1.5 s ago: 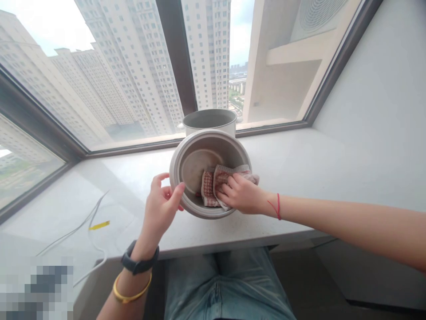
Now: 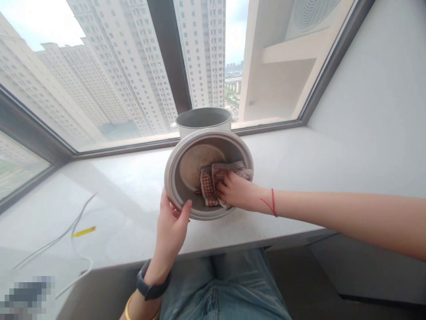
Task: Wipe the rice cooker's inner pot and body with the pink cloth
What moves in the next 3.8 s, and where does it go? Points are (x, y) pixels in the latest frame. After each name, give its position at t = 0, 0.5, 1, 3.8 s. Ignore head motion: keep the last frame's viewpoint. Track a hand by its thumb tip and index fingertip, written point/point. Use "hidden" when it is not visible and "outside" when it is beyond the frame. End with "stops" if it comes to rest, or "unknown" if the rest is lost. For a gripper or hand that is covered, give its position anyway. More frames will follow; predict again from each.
metal inner pot: (207, 176) (204, 179) (189, 177) (206, 171)
pink checked cloth: (218, 182) (221, 176) (213, 192) (278, 148)
right hand: (224, 193)/(222, 191) (232, 182)/(226, 181) (224, 203)/(211, 195) (274, 148)/(268, 150)

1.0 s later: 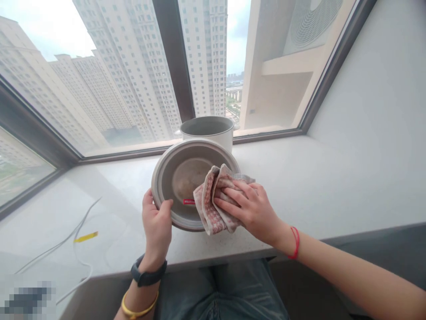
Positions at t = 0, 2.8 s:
metal inner pot: (193, 184) (210, 179)
pink checked cloth: (216, 199) (280, 158)
left hand: (171, 197)/(161, 188) (191, 202)/(194, 210)
right hand: (227, 210)/(215, 202) (276, 158)/(269, 159)

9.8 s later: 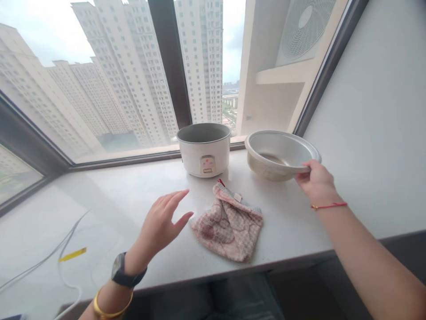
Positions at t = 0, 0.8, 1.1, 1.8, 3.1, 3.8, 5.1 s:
metal inner pot: (280, 156) (265, 146) (272, 148) stops
white rice cooker body: (204, 149) (205, 148) (198, 151) (175, 165) (198, 176) (192, 177) (202, 168)
pink checked cloth: (228, 224) (228, 224) (228, 224) (242, 197) (201, 196) (191, 144) (175, 172)
left hand: (189, 212)/(189, 193) (188, 139)/(183, 139) (175, 151)/(172, 147) (146, 169)/(136, 153) (178, 182)/(167, 159) (168, 175)/(161, 154) (163, 168)/(155, 160)
right hand: (302, 166)/(313, 164) (282, 148)/(286, 147) (286, 149)/(292, 150) (253, 196)/(242, 181) (209, 207)/(208, 204) (197, 152)/(185, 145) (162, 187)/(159, 185)

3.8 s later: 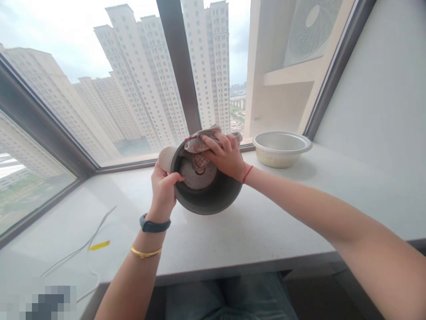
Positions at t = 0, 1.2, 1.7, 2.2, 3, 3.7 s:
white rice cooker body: (204, 176) (212, 168) (213, 169) (201, 172) (210, 175) (207, 170)
pink checked cloth: (202, 147) (188, 172) (185, 174) (214, 184) (194, 177) (203, 199)
left hand: (183, 174)/(176, 157) (179, 168)/(171, 162) (172, 162)/(171, 162) (177, 168)/(168, 159) (185, 169)/(174, 160) (184, 166)/(175, 158)
right hand: (207, 154)/(196, 148) (177, 185)/(175, 184) (174, 182)/(171, 182) (219, 180)/(217, 182) (191, 170)/(180, 164) (205, 203)/(196, 197)

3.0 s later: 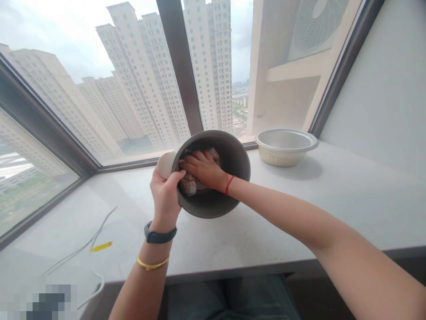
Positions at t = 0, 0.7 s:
pink checked cloth: (194, 176) (204, 199)
right hand: (191, 169)/(181, 164) (206, 203)/(197, 196)

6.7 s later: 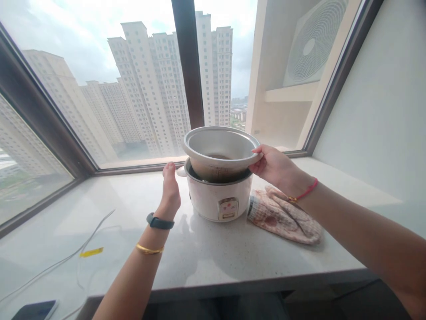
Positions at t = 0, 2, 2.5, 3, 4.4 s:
metal inner pot: (222, 153) (289, 136) stops
pink checked cloth: (283, 217) (283, 217) (299, 206) (319, 201) (306, 193)

